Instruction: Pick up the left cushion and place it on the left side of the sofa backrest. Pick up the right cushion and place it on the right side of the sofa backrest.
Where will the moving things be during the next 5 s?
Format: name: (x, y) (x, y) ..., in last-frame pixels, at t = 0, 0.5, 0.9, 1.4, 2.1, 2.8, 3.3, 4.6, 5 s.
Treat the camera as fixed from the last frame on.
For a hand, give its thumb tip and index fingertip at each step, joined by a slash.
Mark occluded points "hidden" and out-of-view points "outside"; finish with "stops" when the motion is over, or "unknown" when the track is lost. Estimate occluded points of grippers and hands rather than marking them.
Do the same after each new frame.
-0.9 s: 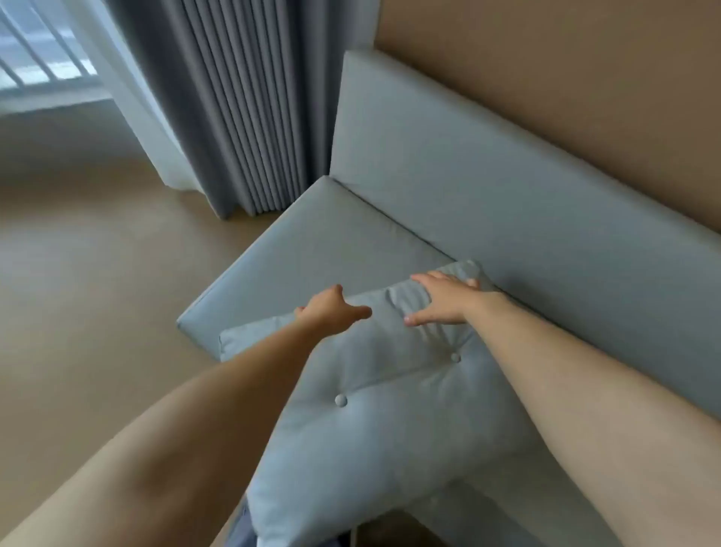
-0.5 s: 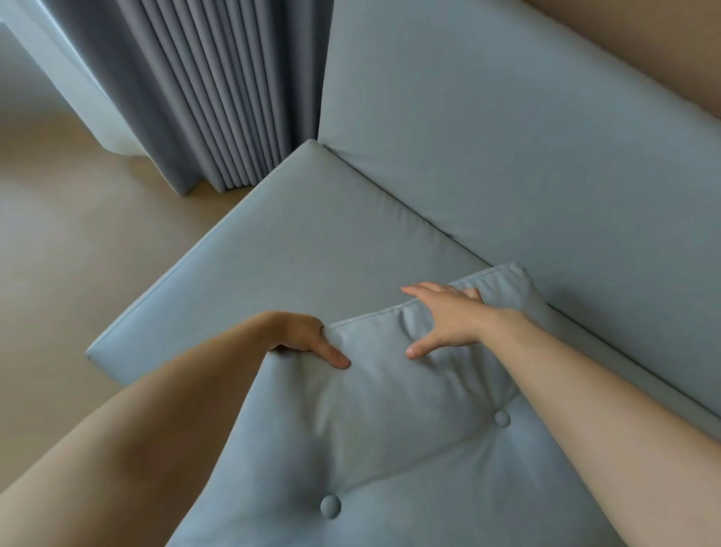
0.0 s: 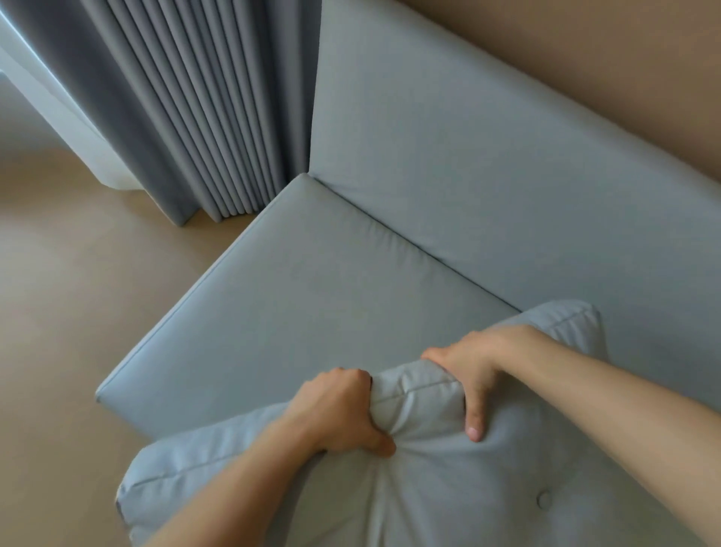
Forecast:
gray buttoned cushion: (411, 479) (471, 348) (473, 143) (440, 174) (390, 198) stops
left hand: (392, 455)/(358, 410) (453, 288)/(449, 226) (443, 101)/(460, 42) (402, 139)/(436, 52) outside outside outside unknown
right hand: (472, 438)/(426, 370) (580, 336)/(616, 276) (523, 149)/(580, 107) (465, 173)/(520, 108) outside outside outside unknown

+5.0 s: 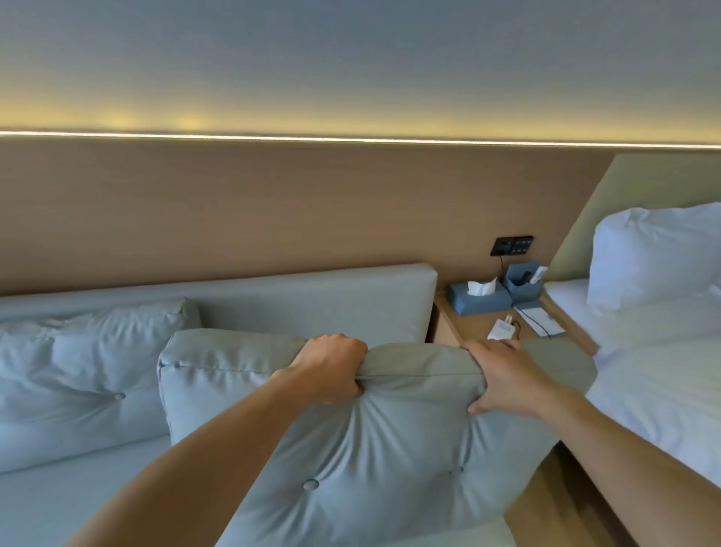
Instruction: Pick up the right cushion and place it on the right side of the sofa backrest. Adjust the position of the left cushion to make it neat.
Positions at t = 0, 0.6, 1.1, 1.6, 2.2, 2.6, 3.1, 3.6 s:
gray buttoned cushion: (377, 440) (352, 333) (354, 349) (356, 354) (329, 363) (341, 354) stops
left hand: (354, 386)/(351, 369) (328, 301)/(324, 283) (344, 329)/(326, 286) (353, 334)/(343, 286) (322, 330)/(323, 293) (289, 313)/(263, 284) outside outside
right hand: (463, 417)/(458, 360) (398, 303)/(398, 272) (395, 325)/(395, 280) (449, 279)/(468, 288) (423, 288)/(431, 299) (370, 284)/(384, 268) (80, 348)/(98, 301) (84, 364)/(76, 314)

